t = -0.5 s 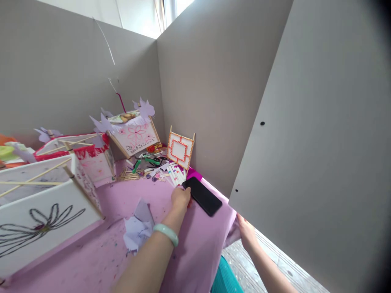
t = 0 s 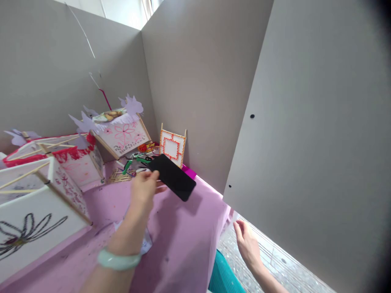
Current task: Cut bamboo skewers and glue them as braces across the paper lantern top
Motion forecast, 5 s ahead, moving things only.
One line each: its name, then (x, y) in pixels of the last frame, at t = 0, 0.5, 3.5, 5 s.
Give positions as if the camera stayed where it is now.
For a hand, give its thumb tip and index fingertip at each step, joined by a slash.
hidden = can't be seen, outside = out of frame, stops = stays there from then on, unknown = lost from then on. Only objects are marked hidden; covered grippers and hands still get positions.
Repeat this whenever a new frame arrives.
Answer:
black smartphone: (173, 177) (106, 210) (195, 195) (195, 195)
bunch of lavender paper scraps: (145, 241) (145, 241) (120, 209) hidden
left hand: (159, 172)/(158, 173) (79, 210)/(74, 210) outside unknown
right hand: (235, 224)/(234, 224) (160, 227)/(163, 203) (122, 220)/(114, 217) unknown

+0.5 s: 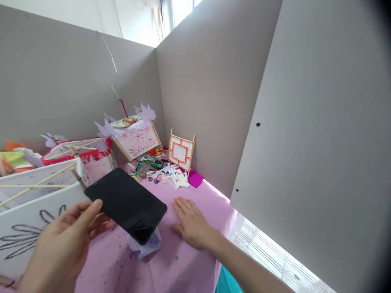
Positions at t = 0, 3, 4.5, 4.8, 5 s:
black smartphone: (126, 204) (202, 198) stops
bunch of lavender paper scraps: (147, 246) (128, 210) hidden outside (116, 235)
left hand: (107, 202)/(102, 202) outside unknown
right hand: (171, 225)/(173, 203) (135, 217)/(129, 214) unknown

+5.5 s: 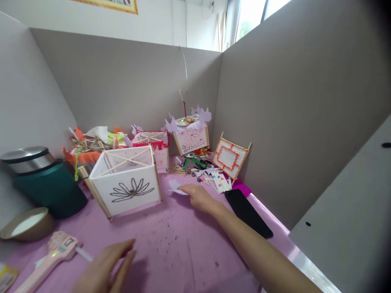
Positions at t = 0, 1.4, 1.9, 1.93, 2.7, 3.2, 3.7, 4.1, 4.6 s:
bunch of lavender paper scraps: (178, 188) (185, 168) (179, 192) (179, 192) (179, 192) (179, 192) (176, 196) (174, 169) (181, 184)
right hand: (192, 197)/(178, 193) (194, 178)/(185, 170) (196, 181)/(195, 185) (198, 180)/(198, 184) (192, 173)/(194, 171) (197, 178)/(193, 178) (181, 197)/(184, 190) (183, 179)/(181, 176) (192, 187)/(189, 187)

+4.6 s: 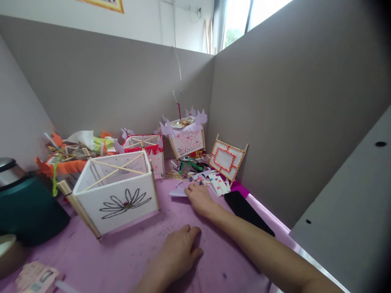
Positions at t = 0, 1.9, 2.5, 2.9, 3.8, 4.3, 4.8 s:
white paper lantern with black flower drawing: (117, 194) hidden hidden (124, 199) (142, 199) (148, 193) (149, 193)
bunch of lavender paper scraps: (180, 191) hidden (166, 179) (178, 175) (202, 171) stops

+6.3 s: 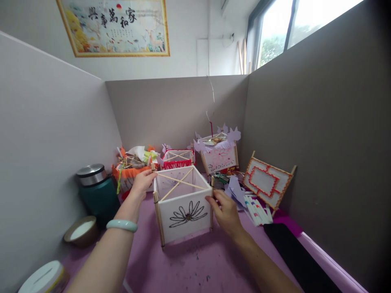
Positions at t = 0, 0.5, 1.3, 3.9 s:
left hand: (156, 168)/(158, 170) (158, 166)/(155, 167) (192, 175)/(189, 177) outside
right hand: (209, 197)/(207, 200) (210, 197)/(207, 196) (192, 166)/(188, 164) (226, 246)/(226, 236)

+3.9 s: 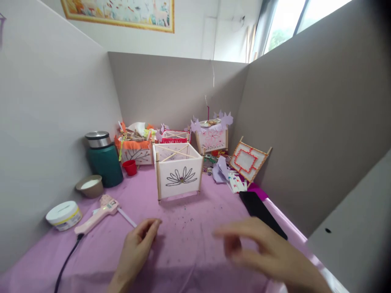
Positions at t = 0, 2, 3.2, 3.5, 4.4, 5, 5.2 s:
left hand: (158, 221)/(160, 223) (158, 173)/(156, 172) (158, 201)/(158, 205) (160, 202)/(157, 204) (152, 172)/(143, 161) (136, 141)/(144, 140) (155, 138)/(155, 140)
right hand: (207, 198)/(208, 193) (202, 191)/(201, 190) (200, 192)/(198, 196) (200, 192)/(198, 189) (196, 192)/(196, 193) (205, 173)/(204, 169) (200, 162)/(199, 158)

